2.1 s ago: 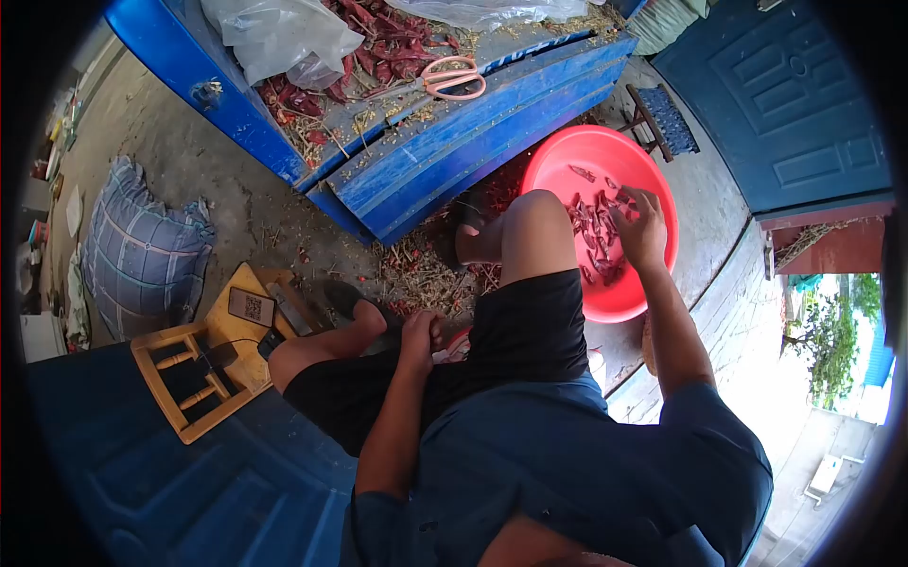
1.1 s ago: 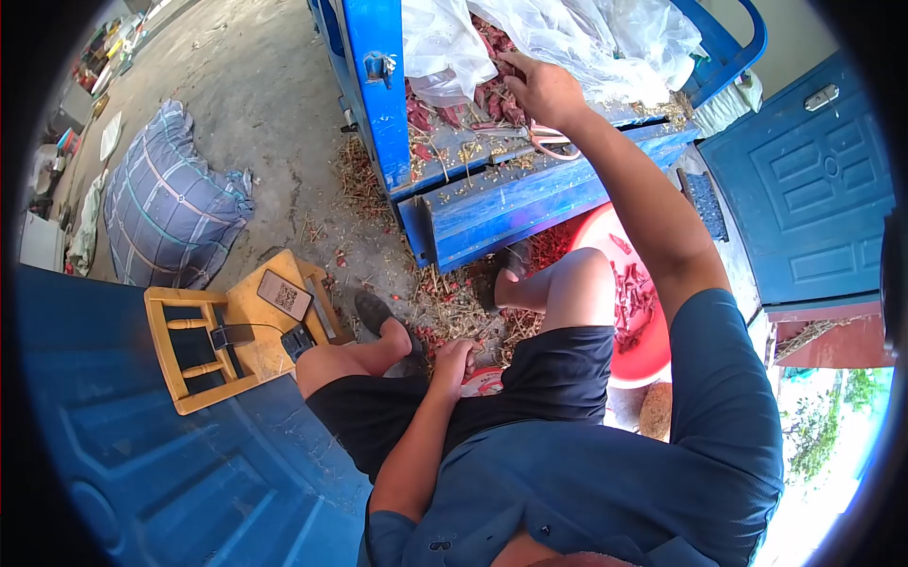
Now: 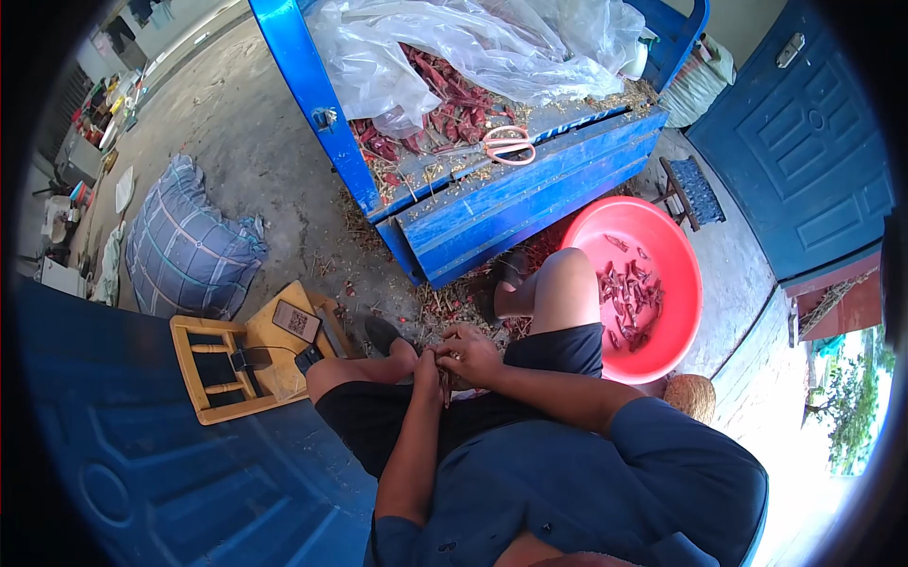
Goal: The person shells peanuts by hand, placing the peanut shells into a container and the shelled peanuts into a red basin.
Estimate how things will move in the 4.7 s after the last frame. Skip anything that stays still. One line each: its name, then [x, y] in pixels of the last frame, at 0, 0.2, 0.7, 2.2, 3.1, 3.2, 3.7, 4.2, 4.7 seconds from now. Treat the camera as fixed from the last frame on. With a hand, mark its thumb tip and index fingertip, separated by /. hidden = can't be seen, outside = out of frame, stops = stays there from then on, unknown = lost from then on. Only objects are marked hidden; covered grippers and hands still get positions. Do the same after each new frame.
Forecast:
dried red chili pepper: [445, 384] [450, 369] [450, 369] [446, 368] [457, 366] [458, 365] [465, 360] [451, 358] [456, 365]
left hand: [436, 345]/[448, 345] [444, 347]/[454, 351] [446, 347]/[453, 348] [443, 349]/[452, 345] [455, 348]/[463, 348] [456, 347]/[464, 347] [464, 347]/[471, 345] [451, 355]/[456, 357] [457, 351]/[459, 354]
right hand: [444, 363]/[443, 352] [453, 349]/[453, 339] [454, 345]/[444, 342] [452, 351]/[453, 343] [450, 339]/[451, 345] [454, 337]/[455, 343] [464, 331]/[471, 337] [486, 299]/[484, 294] [460, 350]/[458, 345]

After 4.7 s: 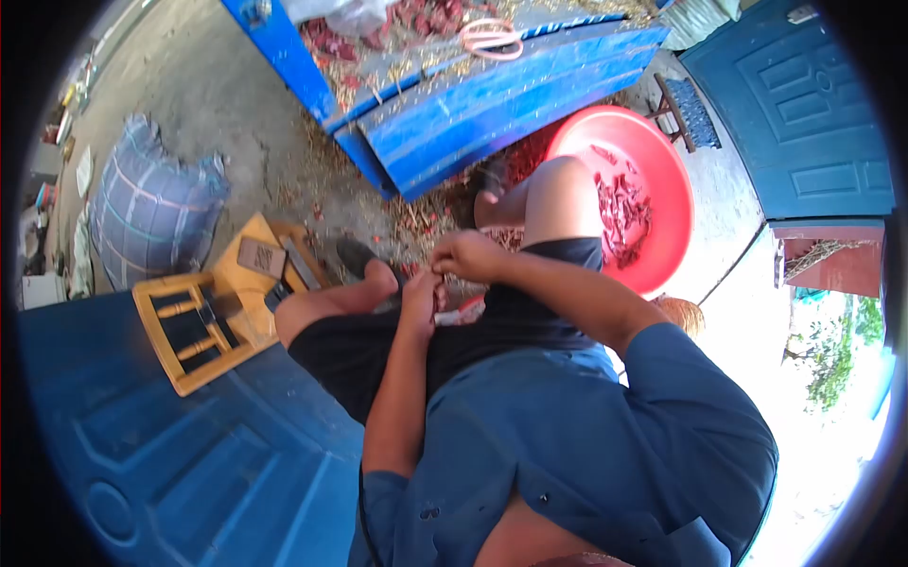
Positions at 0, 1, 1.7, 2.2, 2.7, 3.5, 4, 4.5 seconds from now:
dried red chili pepper: hidden [425, 16] [439, 304] [423, 292] [420, 288] [424, 291] [434, 270] [432, 290]
left hand: [437, 271]/[440, 274] [427, 272]/[435, 271] [433, 267]/[441, 266] [410, 267]/[420, 261] [412, 270]/[421, 268] [414, 262]/[424, 266] [426, 263]/[440, 260] [429, 265]/[434, 272]
right hand: [441, 271]/[438, 265] [431, 27]/[435, 13] [440, 295]/[439, 297] [415, 272]/[420, 270] [418, 254]/[418, 261] [416, 262]/[420, 254] [433, 240]/[433, 242] [441, 268]/[430, 262]

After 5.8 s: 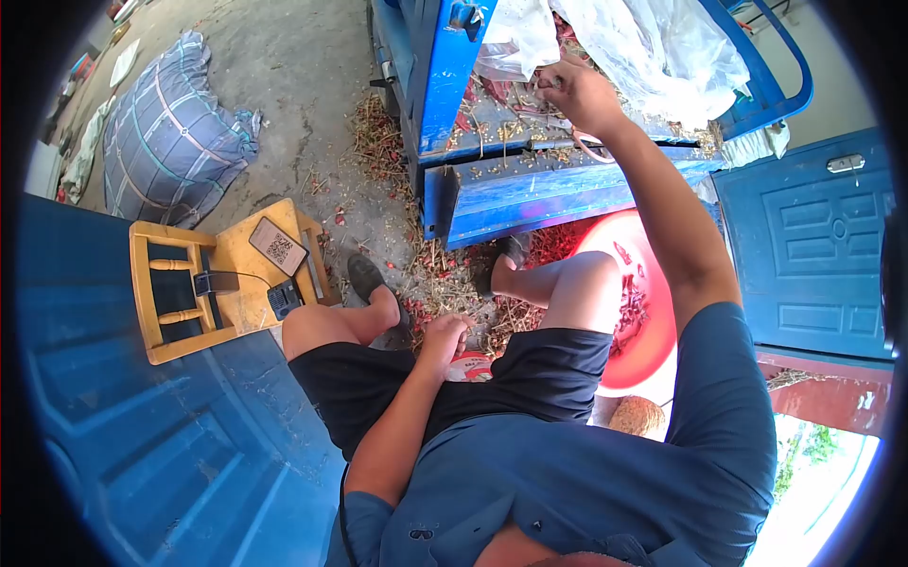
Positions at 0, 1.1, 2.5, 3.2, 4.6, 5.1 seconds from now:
dried red chili pepper: [548, 82] hidden [456, 348] [473, 341] [492, 334] [471, 313]
left hand: [464, 324]/[472, 323] [467, 317]/[479, 327] [453, 326]/[459, 330] [470, 324]/[473, 332] [494, 340]/[500, 341] [465, 320]/[468, 315]
right hand: [548, 93]/[547, 81] [477, 338]/[479, 334] [466, 327]/[464, 325] [474, 312]/[472, 316] [500, 338]/[499, 333] [479, 303]/[478, 312]

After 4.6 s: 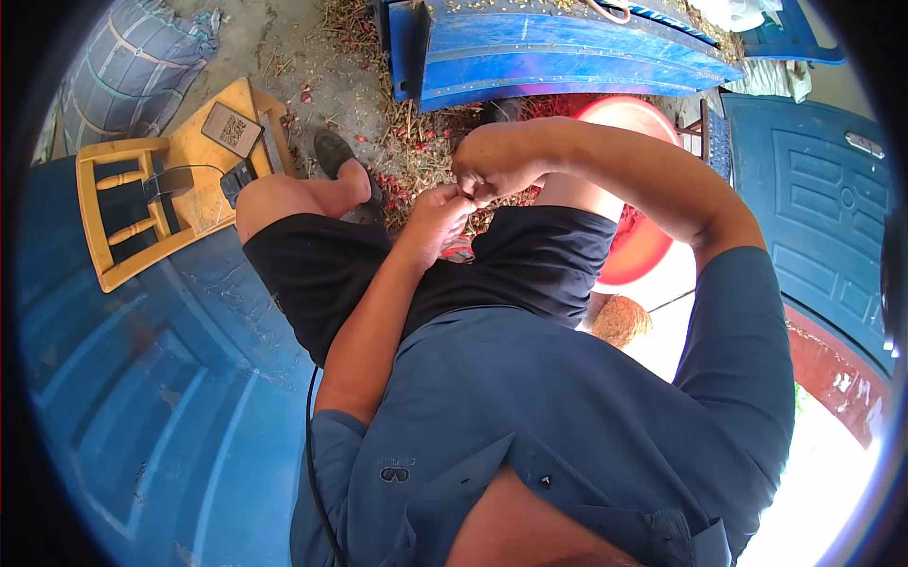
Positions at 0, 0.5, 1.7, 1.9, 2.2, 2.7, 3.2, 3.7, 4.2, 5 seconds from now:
dried red chili pepper: [470, 196] [443, 168] [481, 175] [656, 148] hidden hidden hidden hidden hidden hidden
long dried red chili pepper: hidden hidden hidden hidden hidden outside outside [491, 66] [460, 182] [420, 220]
left hand: [473, 203]/[480, 206] [435, 176]/[439, 171] [449, 201]/[449, 194] [441, 200]/[442, 192] [467, 206]/[470, 202] [436, 194]/[438, 190] [434, 193]/[435, 196] [445, 197]/[449, 202] [431, 195]/[435, 194] [419, 185]/[427, 187]
right hand: [479, 201]/[478, 195] [454, 156]/[452, 168] [506, 180]/[505, 174] [656, 169]/[657, 160] [601, 54]/[607, 38] outside outside [515, 19]/[517, 21] [488, 183]/[489, 177] [419, 240]/[409, 234]

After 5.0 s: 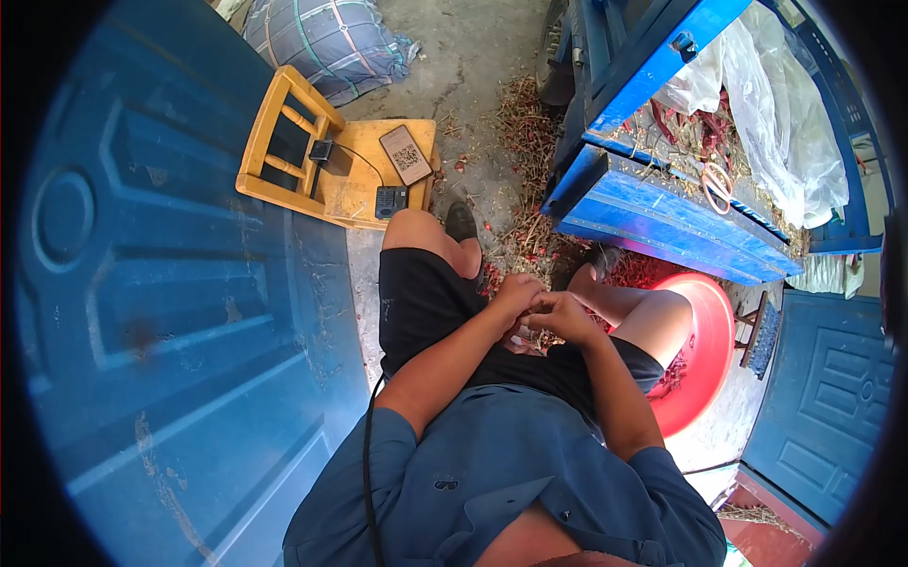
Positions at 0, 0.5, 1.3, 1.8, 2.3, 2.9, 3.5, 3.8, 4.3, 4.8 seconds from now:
long dried red chili pepper: [532, 309] [538, 290] [537, 304] [533, 320] [553, 305] [544, 291] [705, 306] hidden hidden hidden
dried red chili pepper: hidden hidden hidden hidden hidden hidden hidden hidden [686, 126] [629, 301]
left hand: [541, 284]/[545, 288] [533, 277]/[538, 286] [541, 294]/[544, 299] [548, 302]/[553, 303] [562, 298]/[570, 296] [549, 289]/[555, 285] [552, 313]/[554, 313] [564, 312]/[566, 317] [540, 297]/[545, 298] [558, 313]/[560, 315]
right hand: [528, 322]/[522, 315] [533, 289]/[539, 280] [549, 288]/[543, 294] [560, 287]/[552, 296] [579, 286]/[588, 284] [599, 277]/[598, 257] [723, 325]/[722, 324] [732, 316]/[739, 309] [682, 135]/[689, 132] [636, 318]/[635, 312]

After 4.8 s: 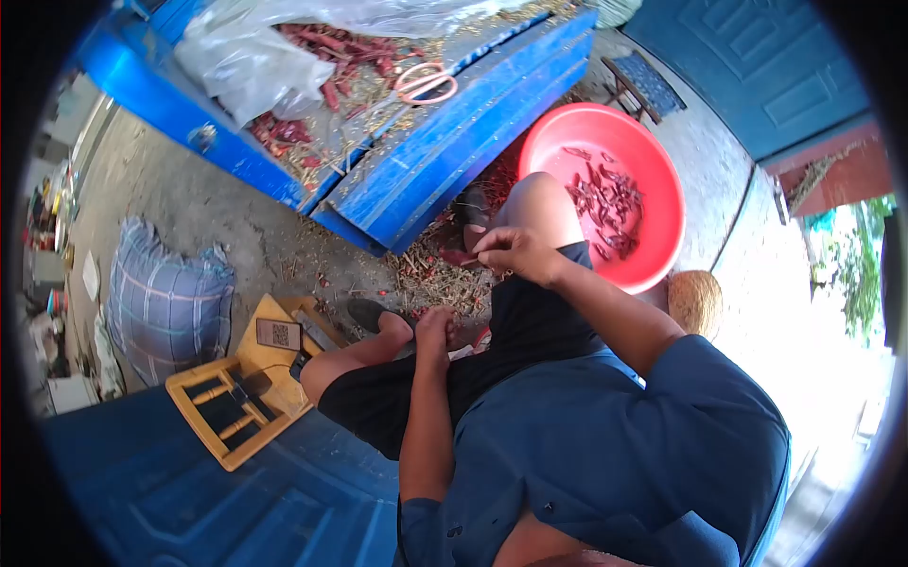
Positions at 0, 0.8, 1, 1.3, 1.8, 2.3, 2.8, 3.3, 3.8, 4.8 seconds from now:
dried red chili pepper: [461, 257] [431, 342] [431, 336] [427, 328] [434, 332] [441, 332] [436, 323] [418, 310] [412, 325] hidden
left hand: [451, 313]/[455, 310] [434, 318]/[437, 320] [434, 316]/[438, 316] [420, 314]/[432, 314] [434, 321]/[438, 319] [438, 320]/[441, 317] [435, 318]/[437, 317] [423, 316]/[426, 314] [415, 317]/[414, 313] [436, 313]/[442, 307]
right hand: [482, 258]/[478, 255] [452, 347]/[441, 339] [439, 337]/[437, 326] [433, 324]/[434, 308] [429, 315]/[433, 308] [432, 303]/[435, 311] [429, 300]/[433, 309] [427, 290]/[431, 285] [413, 312]/[402, 303] [385, 69]/[387, 56]

